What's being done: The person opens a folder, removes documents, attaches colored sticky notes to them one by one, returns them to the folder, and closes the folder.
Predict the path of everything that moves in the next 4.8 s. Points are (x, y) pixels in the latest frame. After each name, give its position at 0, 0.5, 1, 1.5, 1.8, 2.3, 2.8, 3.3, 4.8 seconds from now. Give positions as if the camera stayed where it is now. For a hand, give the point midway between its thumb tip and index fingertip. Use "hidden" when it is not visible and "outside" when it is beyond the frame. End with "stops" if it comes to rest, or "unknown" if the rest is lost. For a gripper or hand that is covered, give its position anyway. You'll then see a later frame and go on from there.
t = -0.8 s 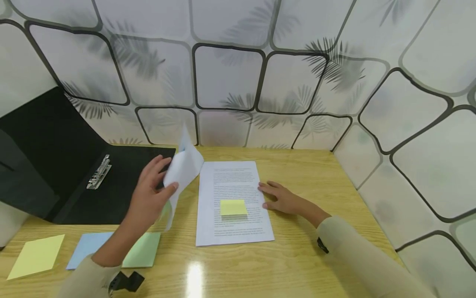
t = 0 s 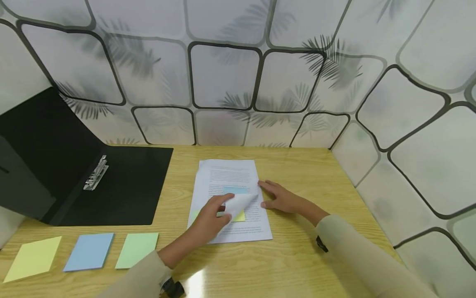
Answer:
stapled printed papers with sticky notes: (230, 199) (231, 198) (232, 198) (231, 199) (231, 199) (231, 198) (232, 198) (232, 195) (235, 190)
left hand: (233, 204) (252, 214) (257, 218) (217, 195) (199, 187) (199, 184) (200, 183) (200, 185) (193, 184)

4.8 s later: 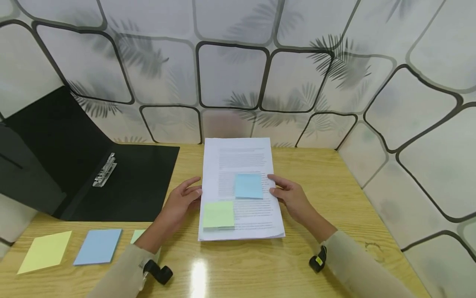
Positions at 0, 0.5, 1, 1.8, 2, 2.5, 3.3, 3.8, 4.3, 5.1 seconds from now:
stapled printed papers with sticky notes: (240, 189) (245, 188) (244, 189) (247, 192) (249, 192) (251, 189) (260, 188) (258, 191) stops
black clip folder: (88, 169) (88, 169) (88, 169) (94, 168) (100, 169) (125, 171) (189, 184) (201, 188) stops
left hand: (199, 183) (97, 185) (22, 195) (48, 193) (58, 193) (98, 194) (168, 205) (180, 210) stops
right hand: (269, 182) (273, 182) (272, 183) (275, 184) (277, 184) (280, 183) (287, 184) (285, 187) stops

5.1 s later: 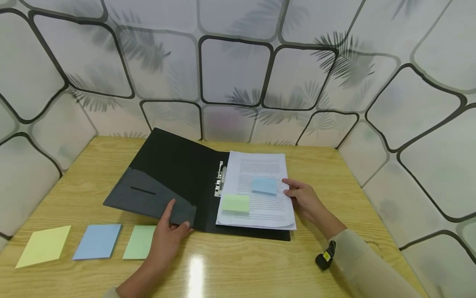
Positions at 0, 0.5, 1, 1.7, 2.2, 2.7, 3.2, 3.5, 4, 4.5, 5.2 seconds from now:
left hand: (181, 209) (181, 210) (181, 211) (183, 214) (183, 218) (205, 182) (218, 163) (223, 161) (222, 175) (219, 181) (219, 186)

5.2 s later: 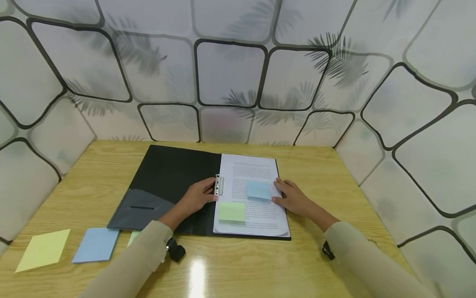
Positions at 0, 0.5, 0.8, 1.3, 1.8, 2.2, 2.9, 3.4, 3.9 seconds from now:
black clip folder: (202, 192) (202, 192) (200, 192) (201, 193) (202, 190) (205, 188) (244, 185) (250, 191) (247, 194)
left hand: (217, 186) (216, 186) (181, 179) (125, 199) (123, 187) (139, 179) (252, 197) (282, 221) (284, 231)

